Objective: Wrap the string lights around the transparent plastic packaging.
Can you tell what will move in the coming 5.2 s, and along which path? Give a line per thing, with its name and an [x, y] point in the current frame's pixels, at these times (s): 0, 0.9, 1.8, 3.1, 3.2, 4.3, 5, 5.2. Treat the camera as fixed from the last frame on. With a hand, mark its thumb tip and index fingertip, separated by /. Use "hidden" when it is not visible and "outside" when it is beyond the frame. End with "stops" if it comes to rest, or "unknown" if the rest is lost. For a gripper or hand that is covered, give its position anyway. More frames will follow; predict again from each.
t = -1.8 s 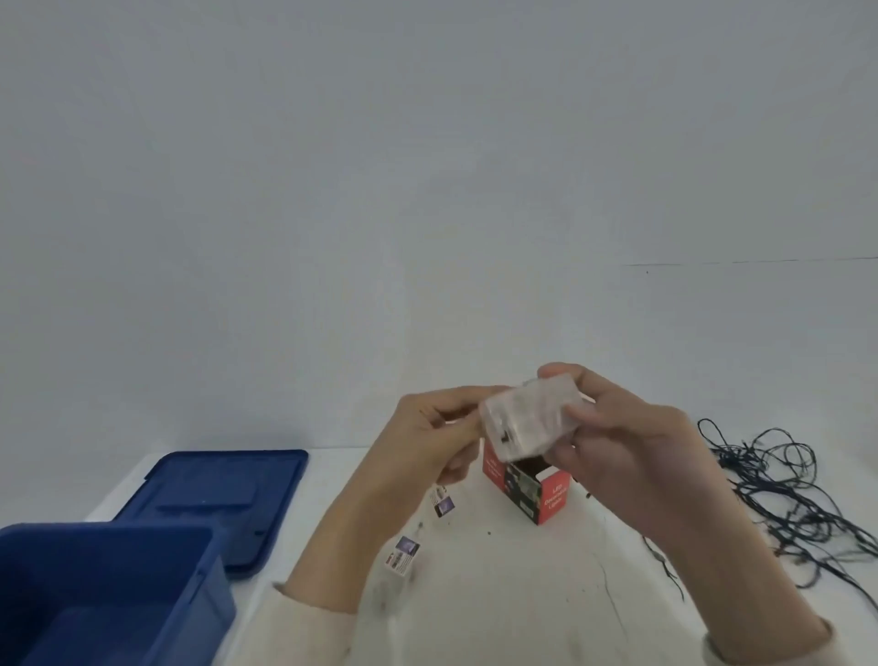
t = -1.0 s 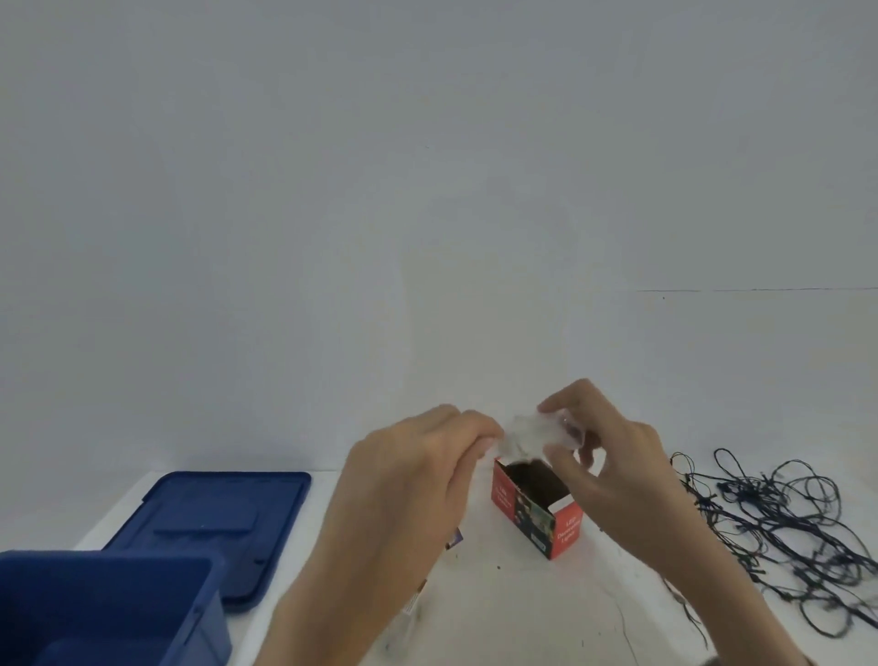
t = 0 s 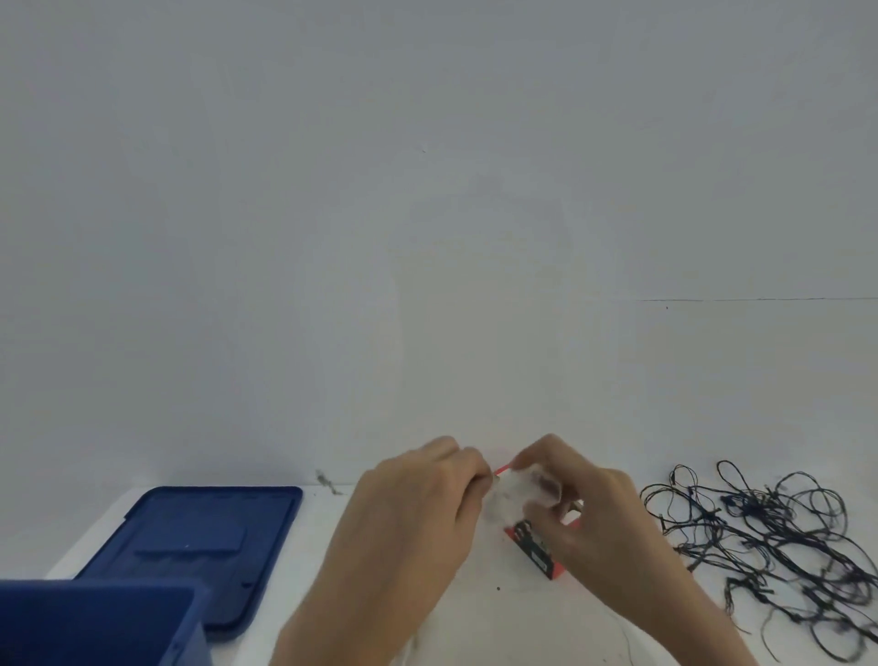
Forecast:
clear battery case with thin wire lights: [525, 492] [543, 428] [498, 441] [487, 496] [488, 502] [482, 481] [488, 476] [475, 475]
transparent plastic packaging with purple label: [447, 551] [447, 551] [447, 551] [447, 551] [447, 551] [446, 512] [444, 487] [444, 489]
left hand: [492, 476]/[490, 500] [500, 484]/[521, 497] [474, 445]/[502, 459] [472, 484]/[467, 450] [450, 482]/[449, 452] [474, 545]/[453, 465] [500, 519]/[435, 416] [430, 440]/[440, 418]
right hand: [531, 508]/[512, 481] [540, 452]/[553, 434] [528, 469]/[528, 446] [487, 498]/[481, 503] [486, 502]/[482, 514] [484, 480]/[476, 490] [488, 479]/[483, 491] [473, 482]/[480, 501]

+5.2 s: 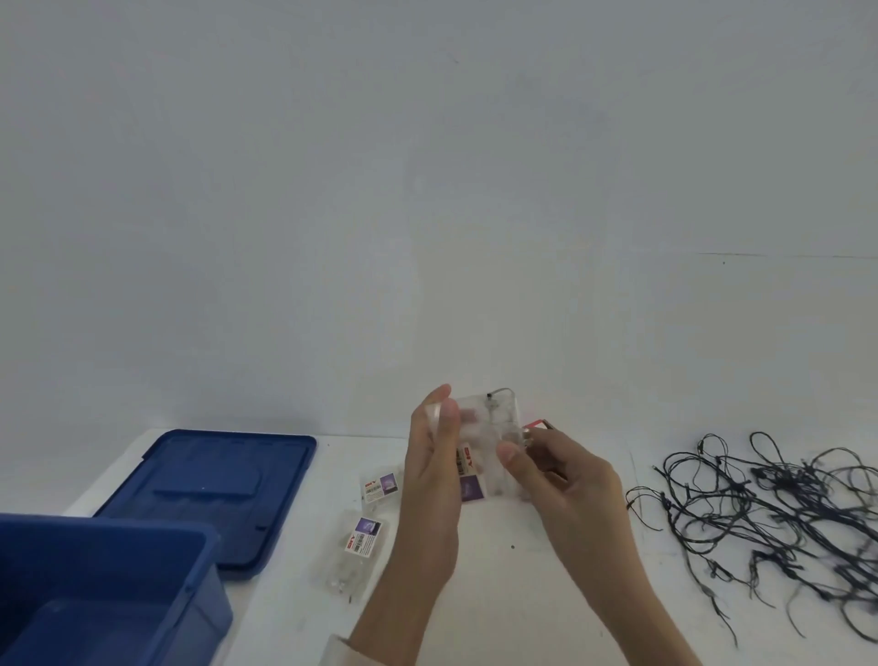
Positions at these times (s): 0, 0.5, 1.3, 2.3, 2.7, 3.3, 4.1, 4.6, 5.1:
clear battery case with thin wire lights: [503, 437] [486, 430] [485, 433] [496, 426] [476, 420] [477, 416] [479, 407] [467, 408] [488, 476]
transparent plastic packaging with purple label: [469, 450] [477, 443] [478, 443] [491, 435] [472, 431] [475, 427] [476, 420] [469, 417] [496, 476]
left hand: [455, 397]/[466, 374] [464, 400]/[471, 369] [459, 397]/[470, 384] [468, 384]/[474, 372] [443, 375]/[470, 379] [443, 374]/[467, 371] [450, 371]/[461, 360] [440, 367]/[450, 361] [489, 511]/[491, 416]
right hand: [501, 444]/[508, 465] [500, 447]/[508, 400] [529, 435]/[527, 406] [535, 427]/[534, 398] [543, 483]/[507, 454] [525, 449]/[501, 433] [540, 438]/[520, 381] [499, 484]/[491, 372] [517, 509]/[506, 397]

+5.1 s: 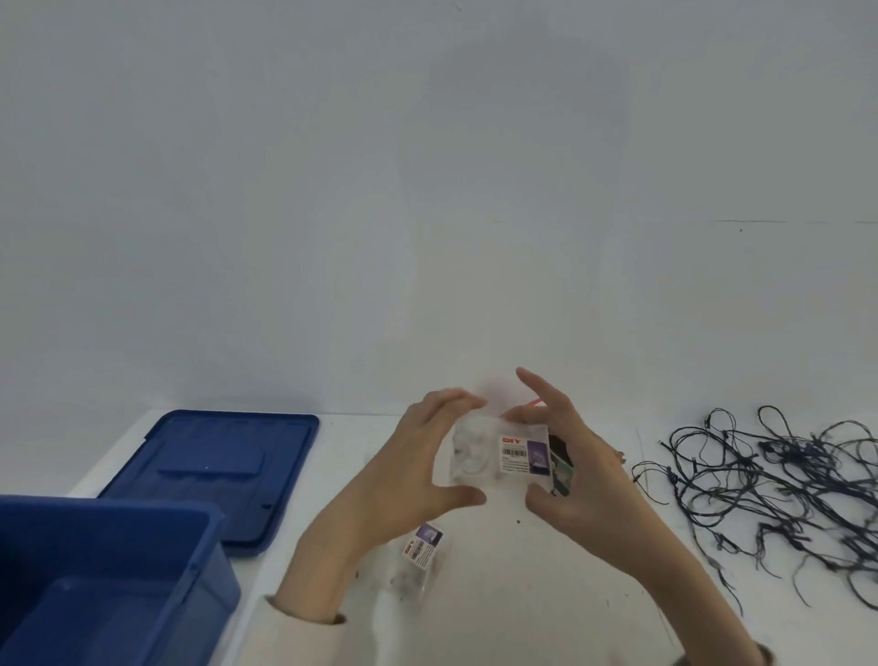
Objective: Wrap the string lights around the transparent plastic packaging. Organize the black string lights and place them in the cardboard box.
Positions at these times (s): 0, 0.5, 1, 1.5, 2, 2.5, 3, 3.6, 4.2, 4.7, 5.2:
transparent plastic packaging with purple label: [501, 455] [465, 490] [455, 503] [445, 495] stops
black string lights: [771, 483] [771, 483] [771, 483] [771, 483] [817, 508] outside outside outside outside [855, 191] [842, 184]
left hand: [495, 489]/[496, 394] [448, 506]/[449, 438] [437, 490]/[453, 474] [665, 534]/[684, 531] outside outside outside outside unknown
right hand: [523, 487]/[512, 374] [467, 512]/[465, 427] [453, 524]/[455, 442] [728, 527]/[709, 504] outside outside outside outside outside outside outside

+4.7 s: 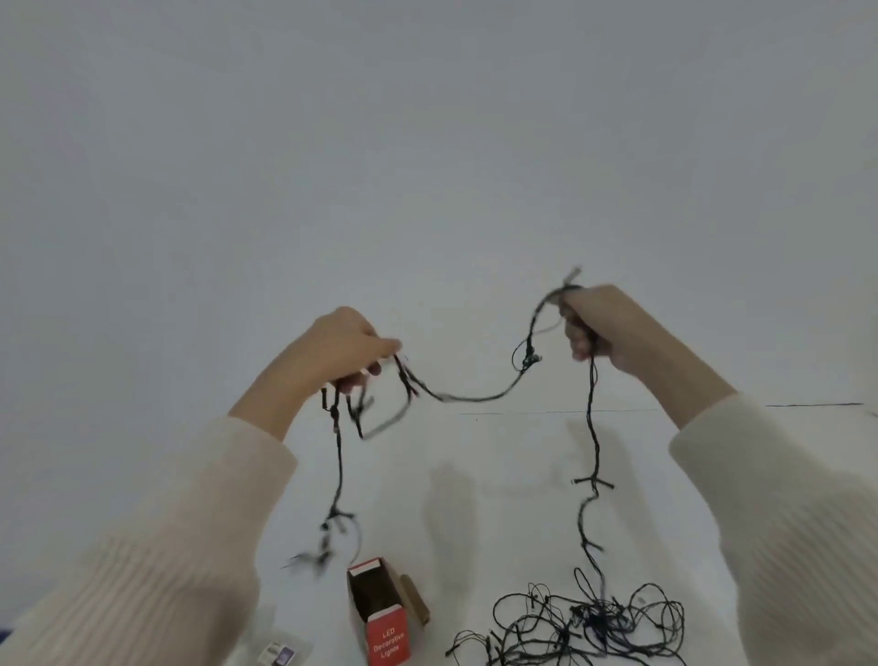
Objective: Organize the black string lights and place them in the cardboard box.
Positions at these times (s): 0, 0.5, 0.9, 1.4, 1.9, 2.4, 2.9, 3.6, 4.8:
black string lights: [473, 398] [454, 396] [464, 399] [479, 443] [407, 468] [407, 455] [471, 439] [570, 418] [469, 478]
left hand: [393, 340]/[383, 356] [433, 282]/[434, 310] [381, 336]/[373, 361] [484, 310]/[492, 334] [396, 285]/[407, 301] [387, 359]/[387, 383] [453, 316]/[441, 306] [448, 441]/[437, 477] [486, 370]/[487, 398]
right hand: [545, 303]/[563, 316] [535, 332]/[535, 328] [562, 328]/[571, 352] [496, 331]/[513, 333] [559, 393]/[564, 397] [552, 399]/[571, 410] [435, 363]/[419, 327] [564, 302]/[565, 277] [489, 363]/[492, 395]

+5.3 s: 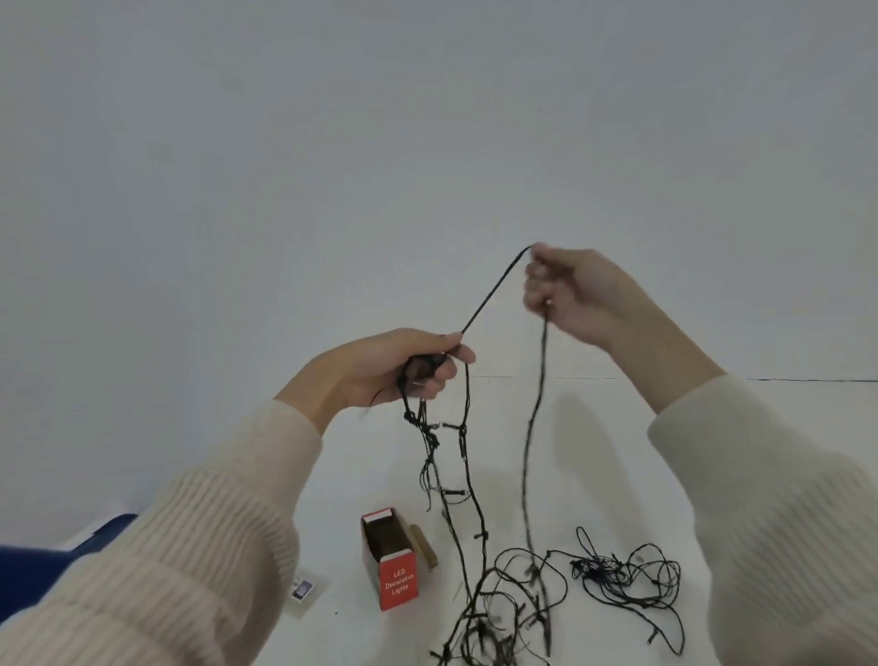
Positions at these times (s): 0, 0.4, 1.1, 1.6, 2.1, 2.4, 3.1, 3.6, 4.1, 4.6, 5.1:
black string lights: [462, 433] [451, 433] [440, 443] [453, 439] [460, 411] [456, 412] [452, 446] [463, 387] [474, 260] [499, 298] [483, 283]
left hand: [461, 337]/[471, 362] [461, 339]/[465, 364] [450, 378]/[452, 398] [472, 350]/[467, 371] [454, 319]/[471, 348] [459, 349]/[459, 375] [458, 353]/[448, 375] [442, 236]/[440, 257] [307, 316]/[313, 329] [406, 394]/[405, 406] [421, 433]/[416, 451]
right hand: [529, 253]/[540, 256] [511, 363]/[499, 316] [576, 289]/[573, 298] [466, 406]/[454, 375] [495, 309]/[490, 319] [521, 273]/[516, 280] [508, 442]/[499, 412] [453, 472]/[456, 464] [549, 300]/[524, 291] [528, 178]/[541, 185] [512, 153]/[525, 167]

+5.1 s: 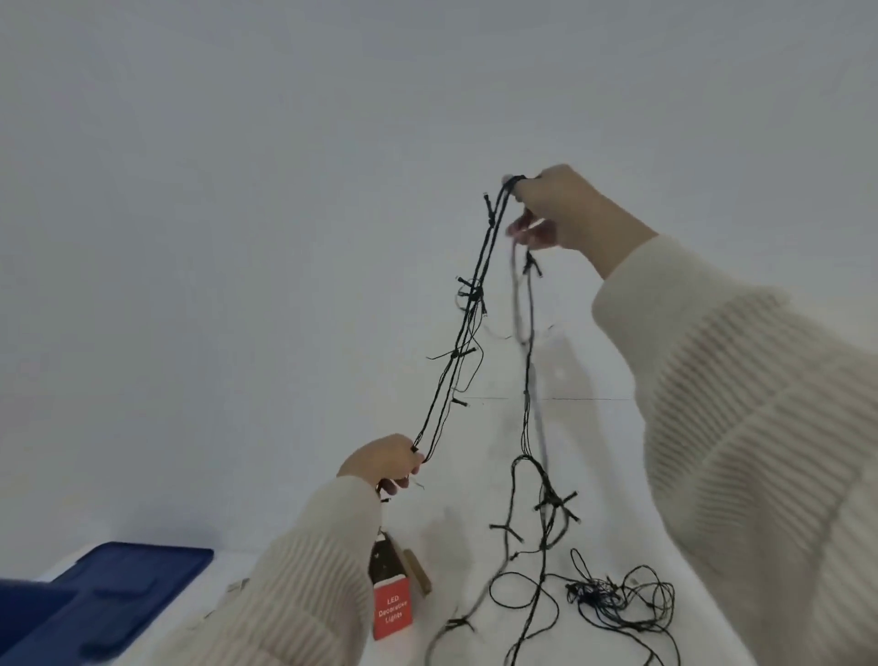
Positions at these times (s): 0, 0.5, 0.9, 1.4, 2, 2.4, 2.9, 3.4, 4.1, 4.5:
black string lights: [480, 309] [518, 363] [559, 378] [556, 382] [547, 385] [487, 394] [468, 381] [517, 378] [463, 389] [419, 415]
left hand: [419, 456]/[414, 475] [514, 349]/[526, 339] [476, 473]/[482, 475] [377, 403]/[389, 407] [415, 428]/[417, 461] [453, 212]/[477, 261] [480, 274]/[482, 295] [543, 269]/[503, 256] [425, 407]/[414, 415] [426, 352]/[425, 359]
right hand: [506, 188]/[519, 201] [488, 193]/[481, 196] [556, 160]/[545, 176] [582, 199]/[567, 200] [555, 190]/[542, 190] [487, 232]/[481, 242] [517, 214]/[521, 221] [499, 181]/[483, 177] [651, 368]/[654, 352] [505, 582]/[488, 534]

